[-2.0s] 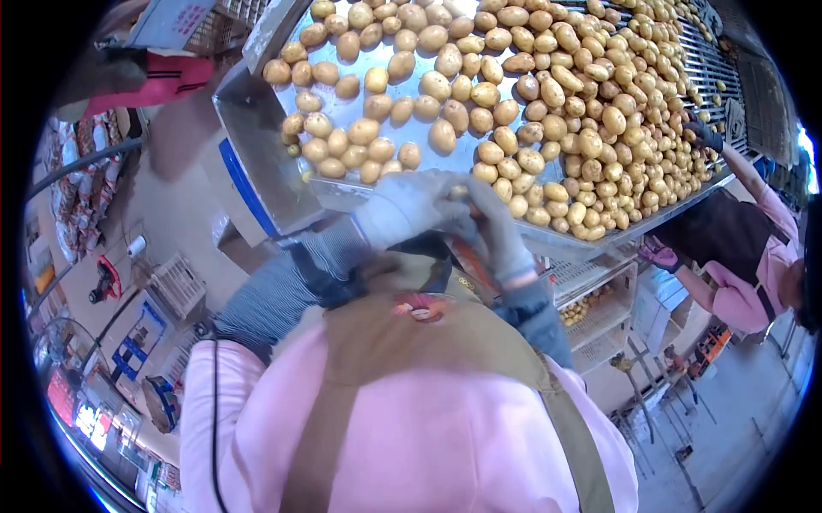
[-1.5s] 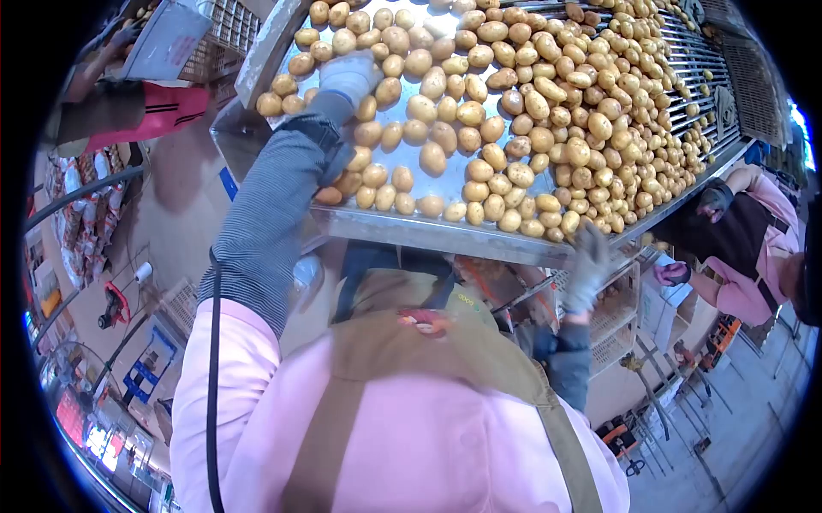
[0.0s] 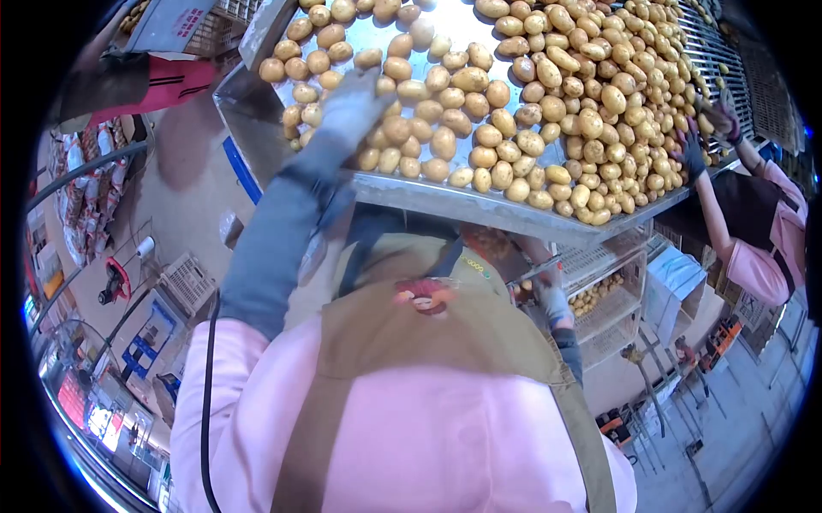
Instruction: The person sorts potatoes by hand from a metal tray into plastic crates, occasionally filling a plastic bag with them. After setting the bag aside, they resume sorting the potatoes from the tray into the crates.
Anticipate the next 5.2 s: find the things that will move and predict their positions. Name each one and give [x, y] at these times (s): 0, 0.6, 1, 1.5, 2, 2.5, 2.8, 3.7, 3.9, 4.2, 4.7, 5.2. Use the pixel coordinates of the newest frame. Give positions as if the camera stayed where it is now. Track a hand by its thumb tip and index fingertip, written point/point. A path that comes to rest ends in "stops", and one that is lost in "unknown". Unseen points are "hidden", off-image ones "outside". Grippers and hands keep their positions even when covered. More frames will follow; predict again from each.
small handful of yellow potatoes: hidden [529, 248] [515, 247] [544, 252] [569, 255] [613, 221] [582, 217] [696, 362] [706, 340] hidden hidden hidden
left hand: [394, 95]/[377, 69] [346, 105]/[350, 87] [465, 141]/[473, 120] [508, 173]/[510, 143] [592, 148]/[604, 139] [637, 147]/[644, 146] [587, 129]/[602, 131] [591, 167]/[609, 164] [534, 149]/[561, 135] [431, 146]/[444, 120] [414, 146]/[398, 112] [429, 125]/[425, 98]
right hand: [534, 283]/[536, 277] [519, 240]/[517, 222] [513, 232]/[499, 211] [571, 197]/[551, 187] [565, 240]/[584, 221] [643, 210]/[630, 194] [613, 207]/[591, 182] [699, 364]/[697, 356] [701, 362]/[699, 347] [593, 212]/[602, 197] [446, 96]/[471, 58] [538, 118]/[540, 106]

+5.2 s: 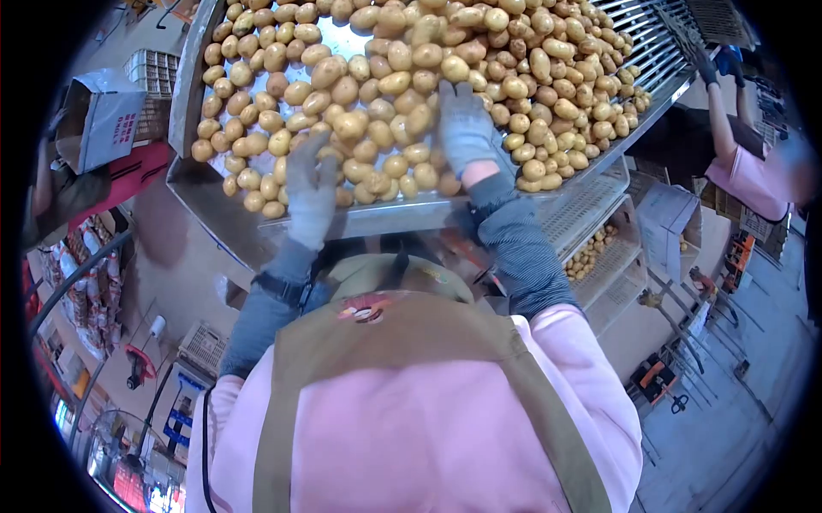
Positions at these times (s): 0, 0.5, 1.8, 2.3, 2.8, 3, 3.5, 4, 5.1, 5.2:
small handful of yellow potatoes: hidden [497, 149] [596, 301] hidden hidden hidden hidden hidden hidden hidden
left hand: [333, 160]/[322, 136] [428, 150]/[420, 121] [462, 171]/[461, 187] [544, 259]/[549, 241] [337, 224]/[344, 215] [306, 216]/[314, 205] [265, 158]/[266, 140] [255, 98]/[266, 105] [443, 73]/[462, 26] [443, 74]/[459, 34]
right hand: [448, 107]/[447, 95] [480, 155]/[491, 136] [607, 289]/[597, 288] [593, 266]/[572, 239] [594, 222]/[606, 210] [400, 150]/[418, 103] [393, 100]/[387, 101] [394, 190]/[379, 169] [477, 106]/[442, 100] [471, 110]/[444, 102]

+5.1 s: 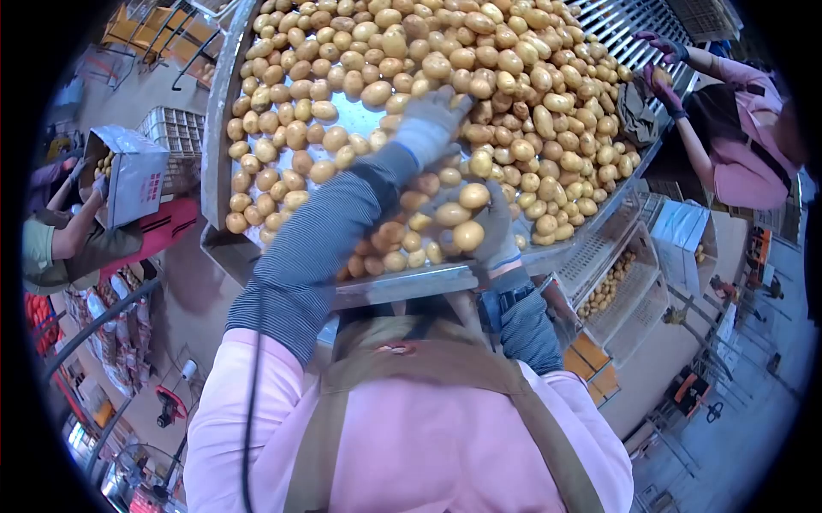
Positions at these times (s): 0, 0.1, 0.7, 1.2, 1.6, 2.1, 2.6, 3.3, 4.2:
large handful of yellow potatoes: [465, 217] [466, 215] [471, 207] [473, 174] [492, 198] [518, 214] [516, 225] [528, 232] [621, 320]
left hand: [455, 146]/[467, 97] [454, 145]/[465, 105] [417, 104]/[409, 84] [453, 126]/[452, 100] [422, 52]/[426, 41] [493, 100]/[482, 73] [537, 129]/[522, 113] [552, 161]/[567, 131] [516, 132]/[516, 120]
right hand: [489, 182]/[457, 180] [483, 191]/[458, 182] [488, 182]/[462, 168] [469, 170]/[474, 149] [459, 200]/[497, 167] [528, 209]/[528, 185] [548, 223]/[526, 204] [562, 230]/[540, 209] [634, 325]/[630, 319]

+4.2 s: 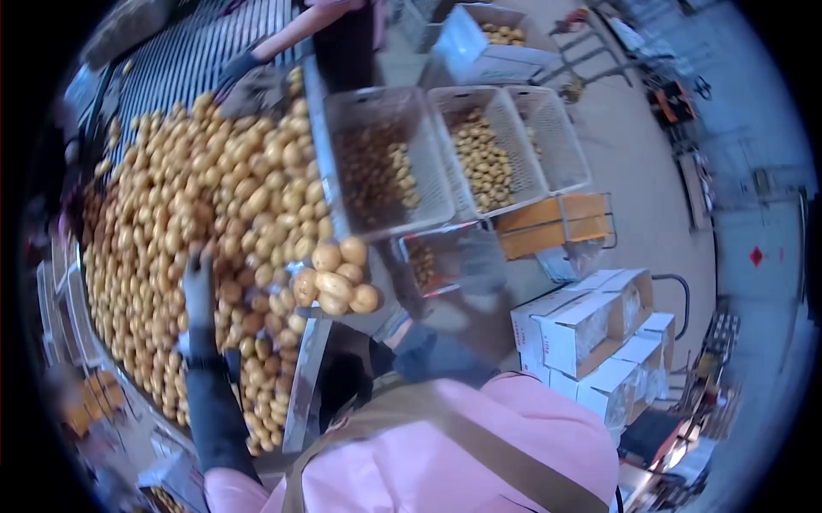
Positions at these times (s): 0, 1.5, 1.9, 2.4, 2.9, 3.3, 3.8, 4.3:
round yellow potato: hidden hidden hidden hidden hidden hidden [225, 454] [235, 433]
left hand: [208, 255]/[205, 244] [278, 424]/[277, 418] [264, 470]/[262, 461] [249, 449]/[240, 446] [258, 453]/[248, 447] [233, 452]/[235, 452] [240, 455]/[216, 459] [239, 407]/[219, 398]
right hand: [365, 249]/[349, 256] [354, 198]/[351, 187] [239, 391]/[210, 387] [262, 451]/[250, 452] [207, 432]/[195, 428] [270, 435]/[256, 439] [222, 460]/[214, 447] [226, 409]/[216, 401]

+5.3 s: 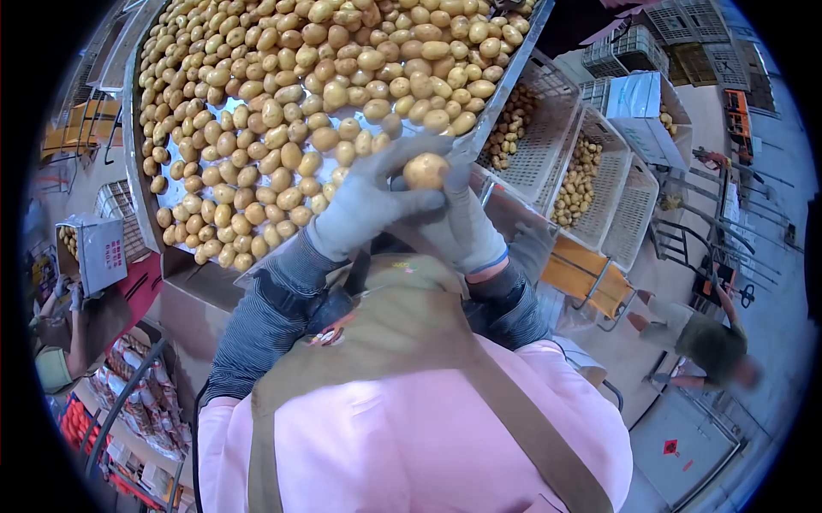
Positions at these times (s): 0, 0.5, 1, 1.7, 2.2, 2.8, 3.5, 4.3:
round yellow potato: [425, 173] [600, 162] hidden hidden hidden hidden hidden hidden
left hand: [441, 205]/[441, 144] [337, 164]/[352, 146] [210, 247]/[208, 234] [183, 255]/[190, 246] [214, 244]/[208, 227] [176, 261]/[183, 246] [172, 189]/[171, 184] [212, 199]/[233, 180]
right hand: [474, 170]/[404, 166] [587, 163]/[587, 157] [449, 125]/[444, 117] [177, 196]/[167, 178] [218, 190]/[202, 182] [192, 142]/[189, 130] [242, 136]/[241, 139] [228, 214]/[233, 203]

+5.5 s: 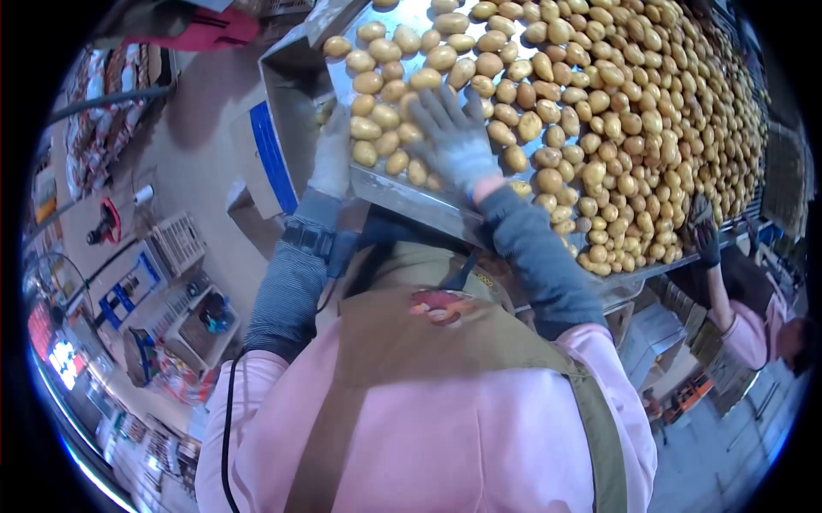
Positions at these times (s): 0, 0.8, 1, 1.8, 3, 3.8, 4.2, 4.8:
left hand: [353, 118]/[350, 101] [364, 88]/[367, 67] [379, 79]/[388, 60] [387, 84]/[398, 104] [388, 94]/[400, 108] [520, 74]/[525, 64] [548, 77]/[539, 63] [547, 82]/[559, 57]
right hand: [419, 137]/[418, 100] [448, 128]/[452, 94] [503, 51]/[527, 33] [442, 51]/[442, 48] [467, 177]/[467, 150] [566, 162]/[591, 134] [551, 225]/[561, 204] [568, 272]/[579, 258]

